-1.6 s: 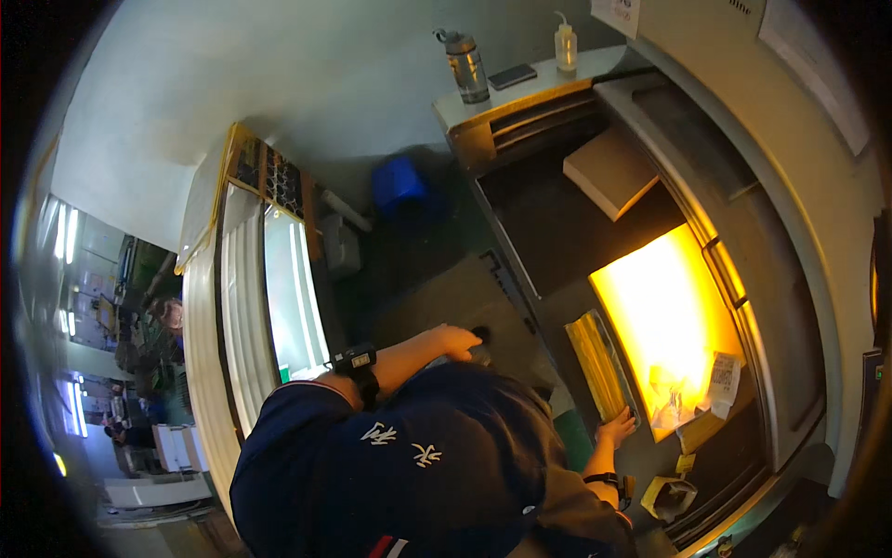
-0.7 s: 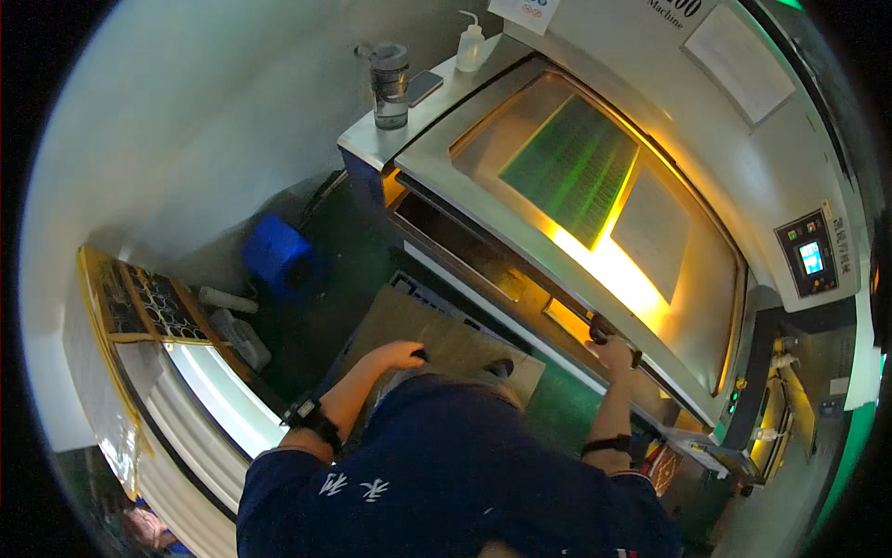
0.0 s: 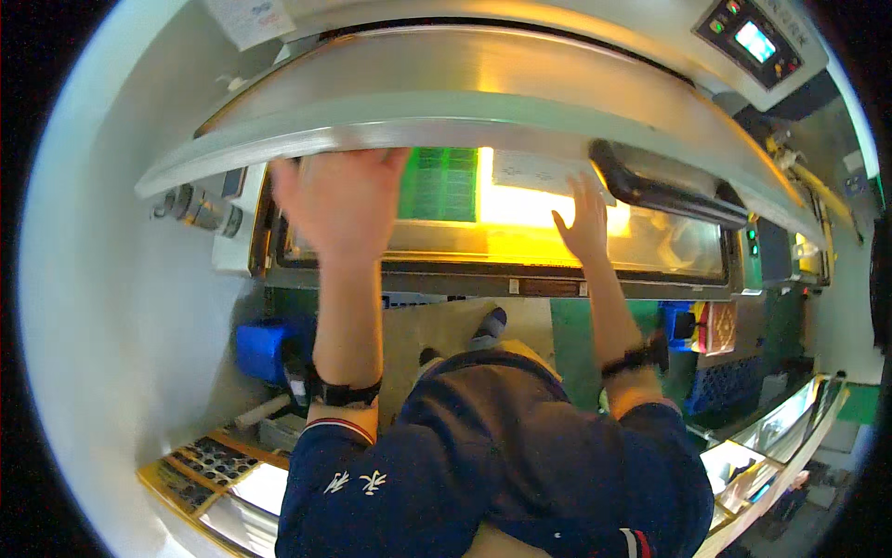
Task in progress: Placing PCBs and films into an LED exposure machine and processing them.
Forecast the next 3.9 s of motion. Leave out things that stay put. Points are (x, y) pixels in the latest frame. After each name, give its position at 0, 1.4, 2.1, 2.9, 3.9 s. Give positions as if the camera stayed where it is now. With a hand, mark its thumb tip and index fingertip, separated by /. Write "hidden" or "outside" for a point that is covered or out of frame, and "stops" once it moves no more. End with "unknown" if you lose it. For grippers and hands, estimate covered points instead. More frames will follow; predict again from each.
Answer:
green PCB panel: (439, 184) (408, 138) (532, 273) (456, 519) outside
green PCB panel: hidden hidden outside outside (567, 523)
gray flat panel: (544, 173) (585, 216) (641, 528) (659, 520) (659, 520)
exposure tray with clear hinged lid and black handle: (481, 112) (584, 248) stops
left hand: (271, 151)/(327, 88) (343, 179)/(350, 185) (404, 277)/(416, 250) (466, 439)/(497, 434) (446, 321)/(468, 288)
right hand: (553, 215)/(575, 180) (594, 291)/(595, 294) (601, 529)/(602, 525) (403, 520)/(402, 510) (507, 465)/(522, 455)

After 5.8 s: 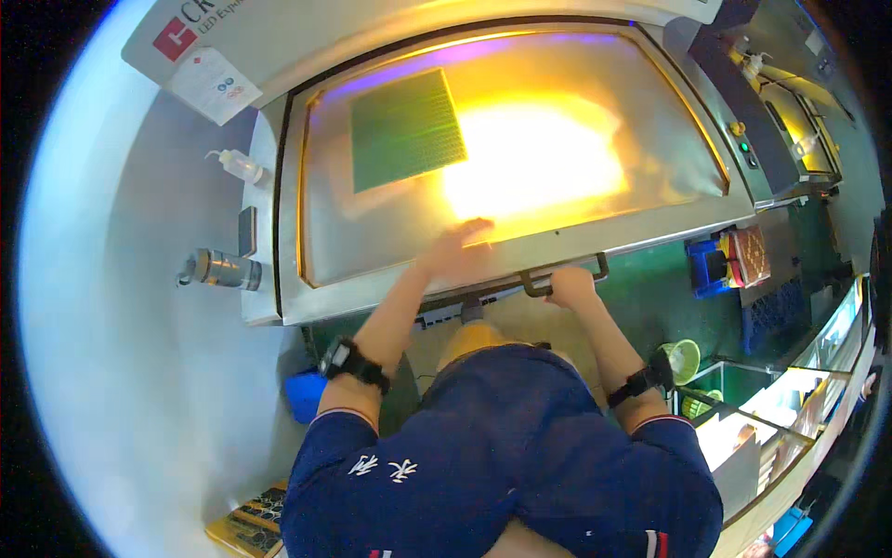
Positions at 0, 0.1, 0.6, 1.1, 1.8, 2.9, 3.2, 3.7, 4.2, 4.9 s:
yellow squeegee: hidden hidden hidden hidden hidden (569, 317) (528, 261) (410, 138) (383, 82) (442, 188)
exposure tray with clear hinged lid and black handle: (509, 160) (497, 156) (487, 160) (520, 134) (530, 154) (481, 158) stops
left hand: (492, 253)/(494, 232) (450, 222)/(443, 198) (454, 234)/(443, 203) (454, 239)/(443, 209) (494, 240)/(456, 199) (523, 280)/(507, 233) (467, 312)/(468, 272) (354, 167)/(370, 148) (347, 106)/(355, 89) (389, 211)/(401, 177)

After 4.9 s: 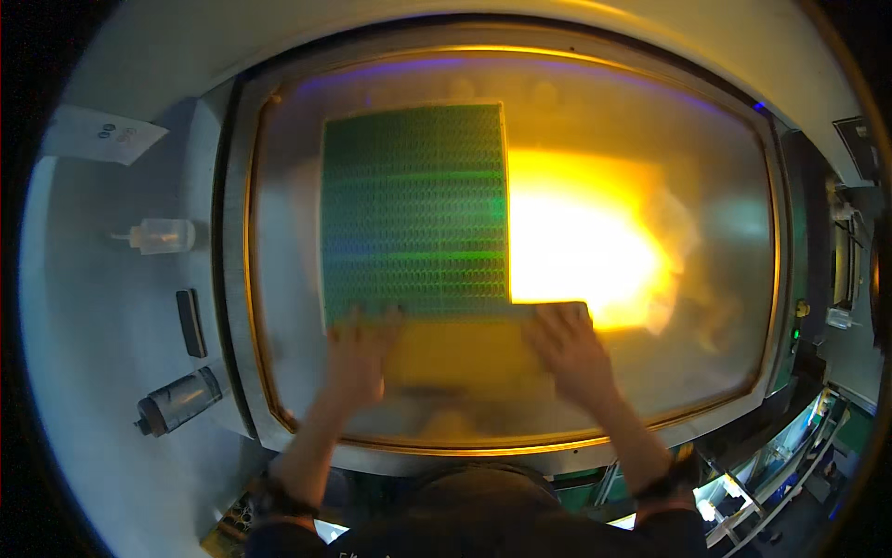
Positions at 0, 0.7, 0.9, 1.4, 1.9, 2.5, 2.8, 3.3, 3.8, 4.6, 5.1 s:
yellow squeegee: (460, 349) (465, 102) (460, 209) (498, 457) (572, 433) hidden hidden hidden hidden hidden (521, 418)
exposure tray with clear hinged lid and black handle: (509, 244) (509, 244) (509, 244) (509, 244) (509, 244) (509, 244) (509, 244) (509, 244) (584, 238) (493, 227) (516, 204)
left hand: (378, 364)/(398, 314) (379, 110)/(405, 77) (353, 237)/(379, 199) (416, 470)/(432, 437) (509, 443)/(524, 423) (483, 437)/(479, 418) (468, 440)/(452, 424) (431, 430)/(433, 409) (478, 450)/(454, 437) (408, 413)/(389, 395) (466, 437)/(467, 423)
right hand: (554, 352)/(531, 321) (556, 111)/(525, 85) (545, 221)/(517, 198) (558, 440)/(540, 423) (618, 489)/(627, 471) (756, 380)/(770, 366) (769, 341)/(790, 340) (771, 332)/(790, 333) (669, 394)/(686, 370) (571, 446)/(579, 434) (567, 414)/(566, 402)

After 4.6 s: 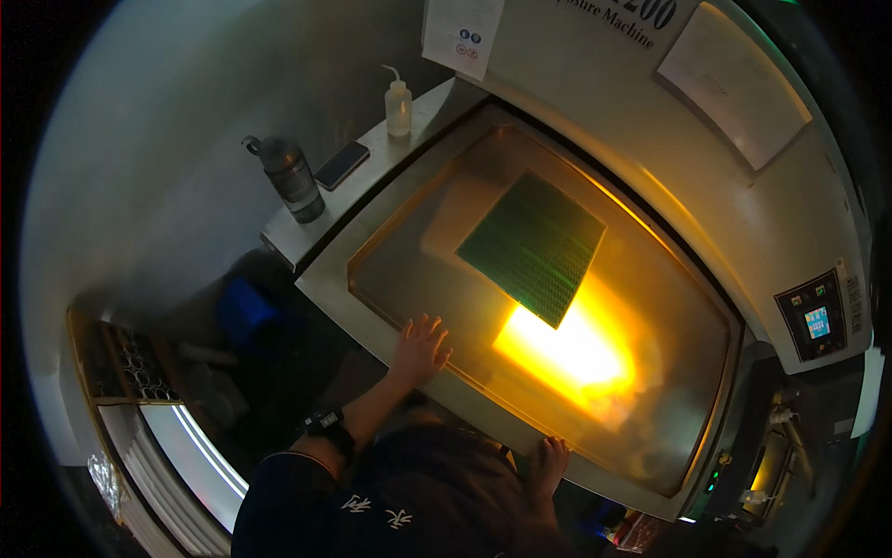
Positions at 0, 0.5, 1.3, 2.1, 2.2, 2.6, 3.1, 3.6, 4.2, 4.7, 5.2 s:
green PCB panel: hidden hidden hidden (519, 258) (519, 258) (519, 258) (519, 258) (515, 312) outside outside outside
exposure tray with clear hinged lid and black handle: hidden hidden (574, 259) (557, 298) (555, 317) (553, 312) (584, 319) (593, 343) (538, 308) stops
left hand: (448, 349)/(445, 329) (464, 401)/(470, 392) (416, 417)/(409, 396) (376, 389)/(386, 376) (378, 390)/(391, 372) (404, 345)/(452, 288) (380, 223)/(459, 193) (403, 168)/(488, 152) (473, 368)/(491, 357) (397, 464)/(415, 465) (361, 479)/(376, 483)
right hand: (531, 455)/(544, 443) (539, 428)/(543, 417) (567, 339)/(584, 326) (502, 427)/(516, 440) (497, 442)/(511, 459) (537, 440)/(558, 437) (527, 364)/(538, 369) (514, 355)/(510, 373) (372, 537)/(371, 530) (302, 532)/(308, 528) (324, 543)/(333, 533)

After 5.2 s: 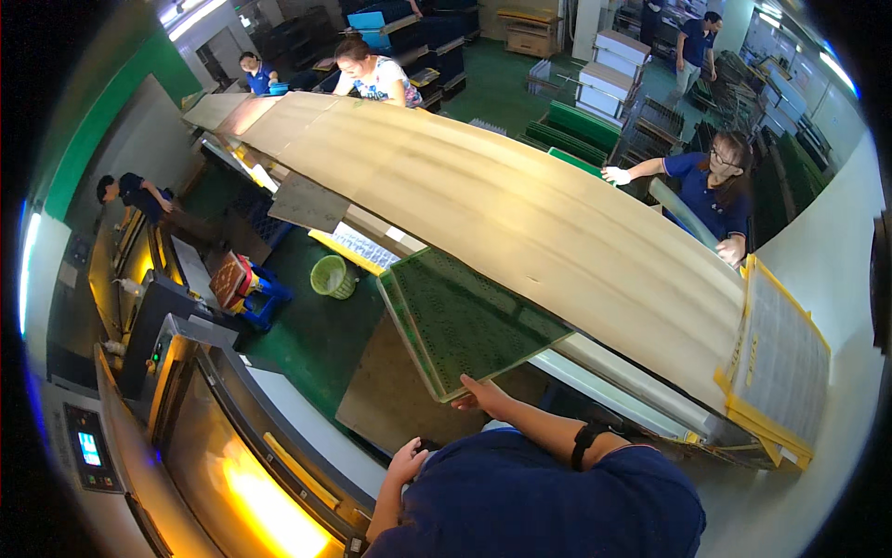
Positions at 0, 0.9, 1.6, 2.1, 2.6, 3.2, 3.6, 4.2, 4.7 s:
green PCB panel: (467, 318) (441, 344) (405, 377) stops
left hand: (425, 451)/(417, 438) (436, 501)/(426, 498) (329, 537)/(309, 525) (290, 552)/(295, 541) (277, 555)/(265, 544) (276, 557)/(282, 542) outside/(271, 544) (277, 557)/(280, 534) outside/(293, 539)
right hand: (462, 376)/(455, 386) (461, 378)/(450, 382) (361, 520)/(355, 512) unknown

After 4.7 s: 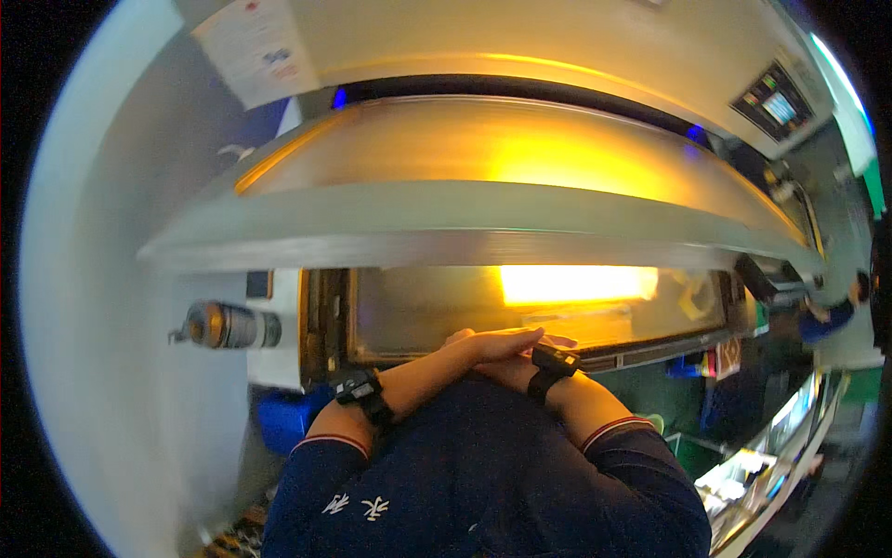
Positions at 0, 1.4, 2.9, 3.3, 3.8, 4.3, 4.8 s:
left hand: (543, 336)/(555, 362) (673, 459)/(654, 473) (687, 356)/(678, 352) (691, 359)/(678, 330) (687, 402)/(685, 392) (637, 428)/(623, 400) outside

